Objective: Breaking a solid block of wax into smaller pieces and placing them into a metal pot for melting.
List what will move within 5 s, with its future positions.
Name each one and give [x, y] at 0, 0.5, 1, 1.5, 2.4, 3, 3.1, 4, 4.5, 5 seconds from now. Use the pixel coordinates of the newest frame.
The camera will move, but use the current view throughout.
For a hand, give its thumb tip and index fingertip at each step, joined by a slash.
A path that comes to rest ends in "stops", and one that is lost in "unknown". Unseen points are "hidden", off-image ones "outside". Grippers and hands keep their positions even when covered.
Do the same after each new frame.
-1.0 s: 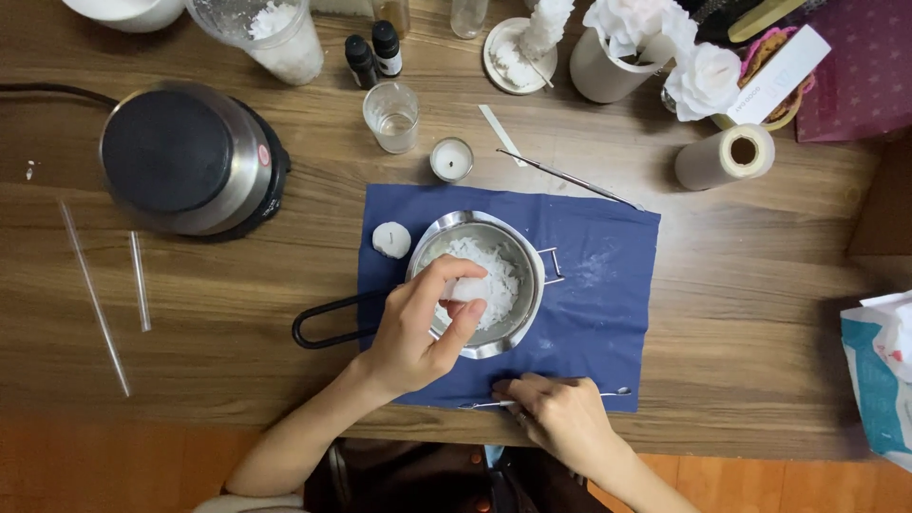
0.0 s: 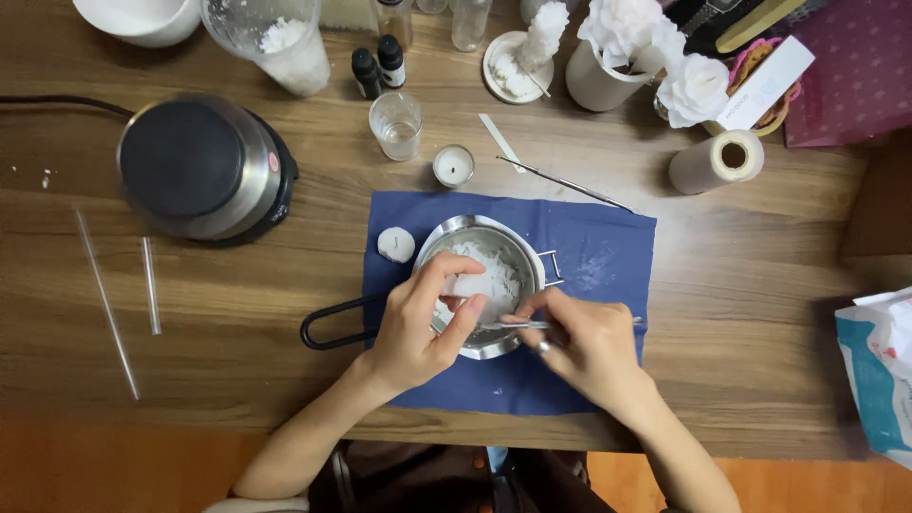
white wax block: [470, 286] [475, 288] [480, 301] [488, 314] [477, 339] [454, 311] [457, 311] [462, 315] [468, 309] [485, 301]
slim metal spatula spoon: [560, 323] [551, 328] [561, 319] [557, 325] [553, 329] [593, 321] [590, 320] [573, 318] [565, 317] [551, 325]
left hand: [482, 295]/[482, 273] [474, 296]/[490, 273] [484, 312]/[501, 274] [521, 336]/[519, 303] [516, 330]/[495, 336] [487, 297]/[480, 308] [489, 297]/[481, 309] [491, 303]/[484, 311] [483, 330]/[477, 294] [503, 339]/[515, 285]
right hand: [515, 325]/[522, 319] [504, 322]/[518, 328] [532, 324]/[521, 318] [521, 337]/[514, 335] [515, 335]/[512, 336] [554, 331]/[553, 334] [722, 480]/[693, 454] [692, 451]/[690, 447] [529, 314]/[527, 301] [523, 323]/[513, 312]

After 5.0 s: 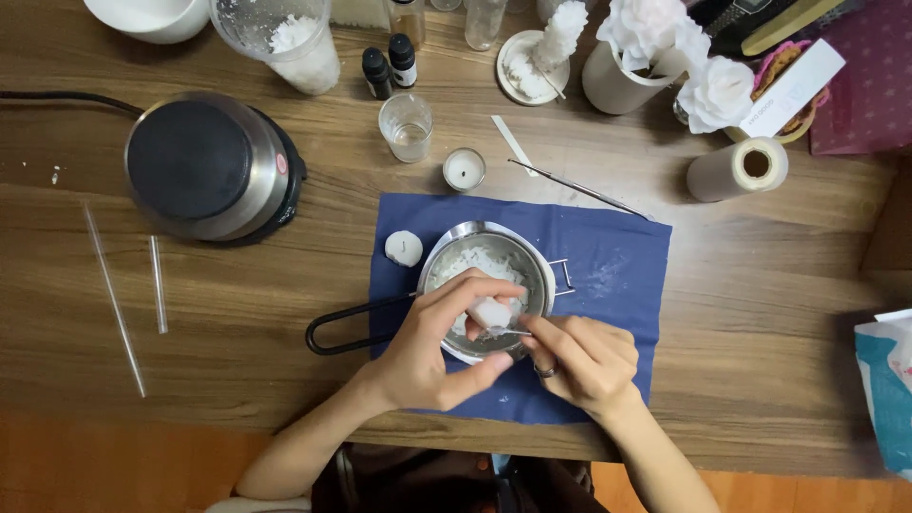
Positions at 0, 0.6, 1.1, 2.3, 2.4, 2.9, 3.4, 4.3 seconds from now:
white wax block: [492, 313] [482, 312] [474, 325] [471, 344] [471, 343] [473, 348] [469, 334] [483, 308]
slim metal spatula spoon: [559, 338] [559, 333] [564, 337] [581, 342] [582, 341] [581, 343] [579, 333] [582, 325]
left hand: [509, 353]/[523, 297] [521, 340]/[513, 308] [522, 350]/[504, 316] [518, 342]/[489, 349] [518, 340]/[489, 348] [513, 334]/[489, 352] [517, 328]/[497, 319] [488, 306]/[510, 289]
right hand: [530, 334]/[521, 322] [529, 337]/[522, 324] [526, 341]/[521, 328] [536, 344]/[530, 337] [538, 344]/[530, 336] [537, 342]/[528, 332] [541, 333]/[539, 316] [538, 328]/[542, 317]

